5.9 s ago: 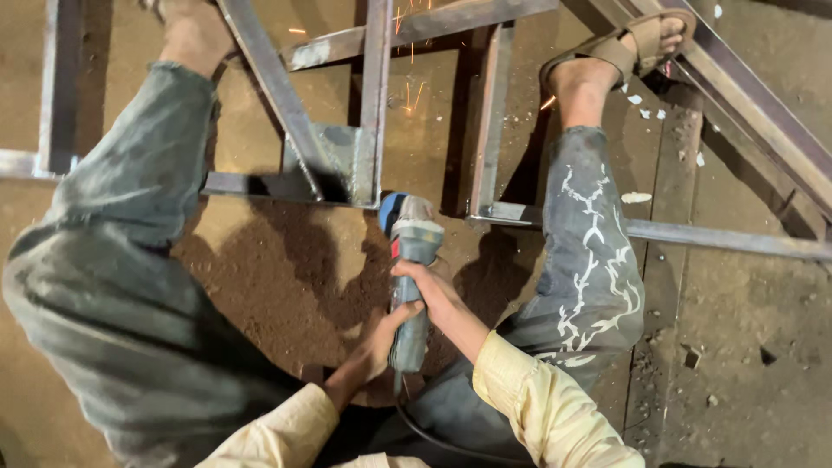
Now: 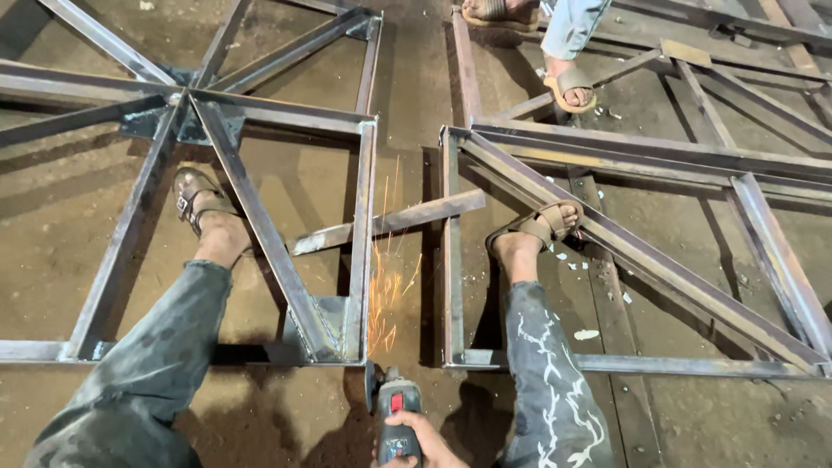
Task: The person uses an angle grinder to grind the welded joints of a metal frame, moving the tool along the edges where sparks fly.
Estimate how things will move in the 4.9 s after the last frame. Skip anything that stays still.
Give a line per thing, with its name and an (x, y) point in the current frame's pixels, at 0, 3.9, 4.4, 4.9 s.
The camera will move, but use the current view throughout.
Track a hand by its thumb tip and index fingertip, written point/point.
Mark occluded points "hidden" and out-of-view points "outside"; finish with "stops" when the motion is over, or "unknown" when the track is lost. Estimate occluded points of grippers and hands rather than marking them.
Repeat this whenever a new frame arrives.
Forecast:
grey corded angle grinder: (400, 433) (424, 423) (420, 424) (420, 411)
right hand: (392, 419)/(385, 430) (415, 404)/(408, 412) (410, 401)/(404, 415) (411, 393)/(406, 405)

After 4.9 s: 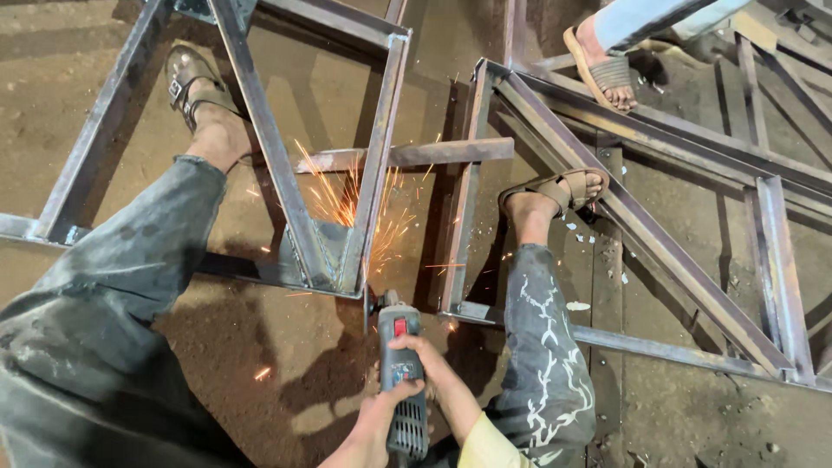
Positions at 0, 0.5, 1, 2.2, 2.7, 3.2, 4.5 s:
grey corded angle grinder: (402, 365) (396, 366) (394, 368) (389, 372) (387, 368) (381, 367) (395, 377)
right hand: (395, 347)/(388, 358) (389, 345)/(381, 354) (387, 346)/(377, 356) (381, 350)/(370, 360) (378, 348)/(368, 360) (373, 349)/(361, 363) (387, 358)/(374, 371)

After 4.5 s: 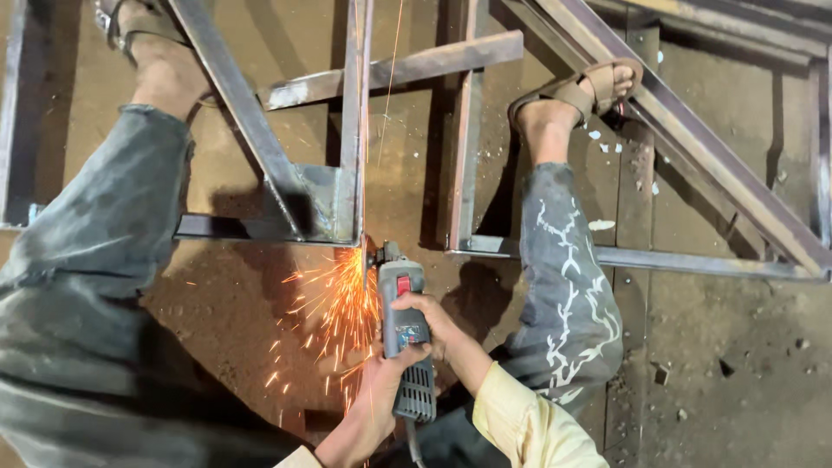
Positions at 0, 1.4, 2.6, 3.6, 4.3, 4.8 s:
grey corded angle grinder: (406, 324) (391, 328) (388, 330) (395, 324) stops
left hand: (423, 347)/(426, 348) (415, 351)/(411, 357) (410, 351)/(410, 364) (415, 346)/(418, 360) stops
right hand: (399, 302)/(389, 313) (379, 308)/(368, 315) (377, 312)/(365, 323) (383, 305)/(375, 316) (381, 313)/(371, 323) (388, 309)/(381, 318)

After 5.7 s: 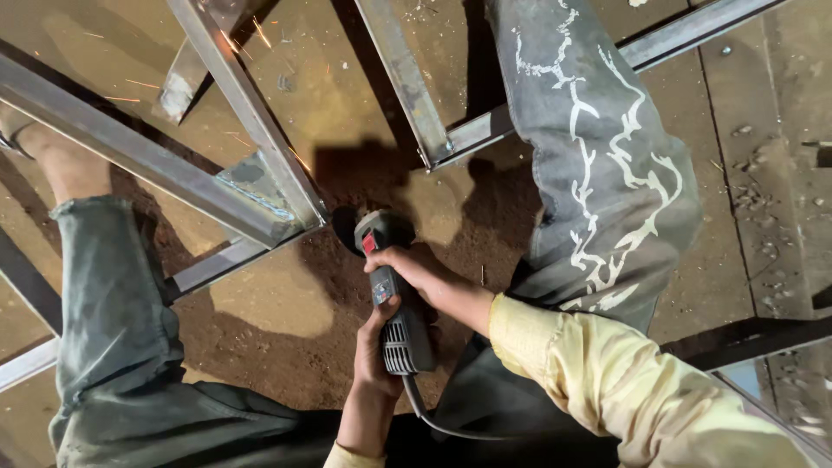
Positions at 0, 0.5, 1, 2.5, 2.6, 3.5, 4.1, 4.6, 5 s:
grey corded angle grinder: (390, 281) (396, 279) (390, 297) (383, 299) (382, 298) (375, 304) (397, 288) (392, 292) (388, 304)
left hand: (391, 301)/(414, 301) (396, 300)/(425, 306) (397, 329)/(430, 324) (396, 329)/(424, 326) (395, 329)/(424, 327) (377, 332)/(407, 334) (368, 330)/(389, 323) (382, 328)/(399, 319) (398, 345)/(417, 339)
right hand: (370, 266)/(379, 269) (382, 260)/(387, 277) (379, 277)/(378, 286) (363, 283)/(365, 287) (362, 283)/(364, 287) (363, 283)/(371, 290) (400, 260)/(393, 260) (394, 263)/(388, 264) (381, 278)/(384, 282)

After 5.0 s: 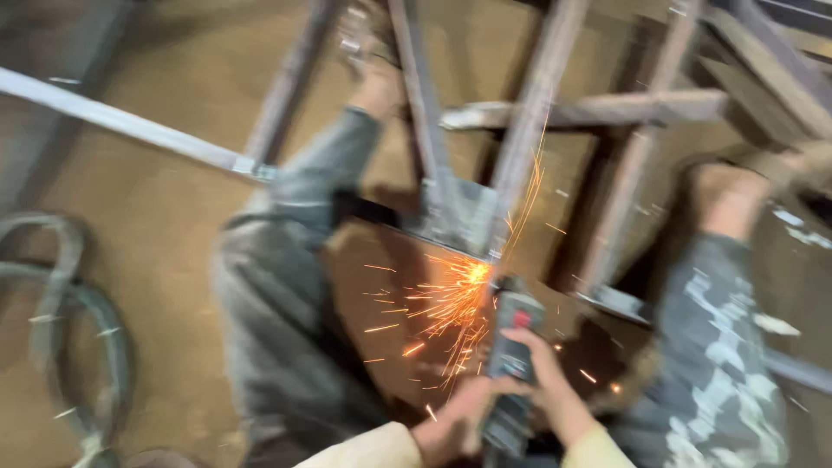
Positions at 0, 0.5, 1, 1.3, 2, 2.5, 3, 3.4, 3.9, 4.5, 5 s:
grey corded angle grinder: (514, 356) (526, 356) (526, 355) (526, 359) (524, 355) (526, 356) (530, 357) (531, 355) (532, 352) stops
left hand: (524, 389)/(530, 396) (533, 390)/(543, 400) (533, 387)/(541, 397) (534, 387)/(545, 404) (531, 382)/(542, 396) (535, 381)/(544, 397) (542, 380)/(550, 395) (539, 376)/(553, 394) (541, 377)/(551, 390) stops

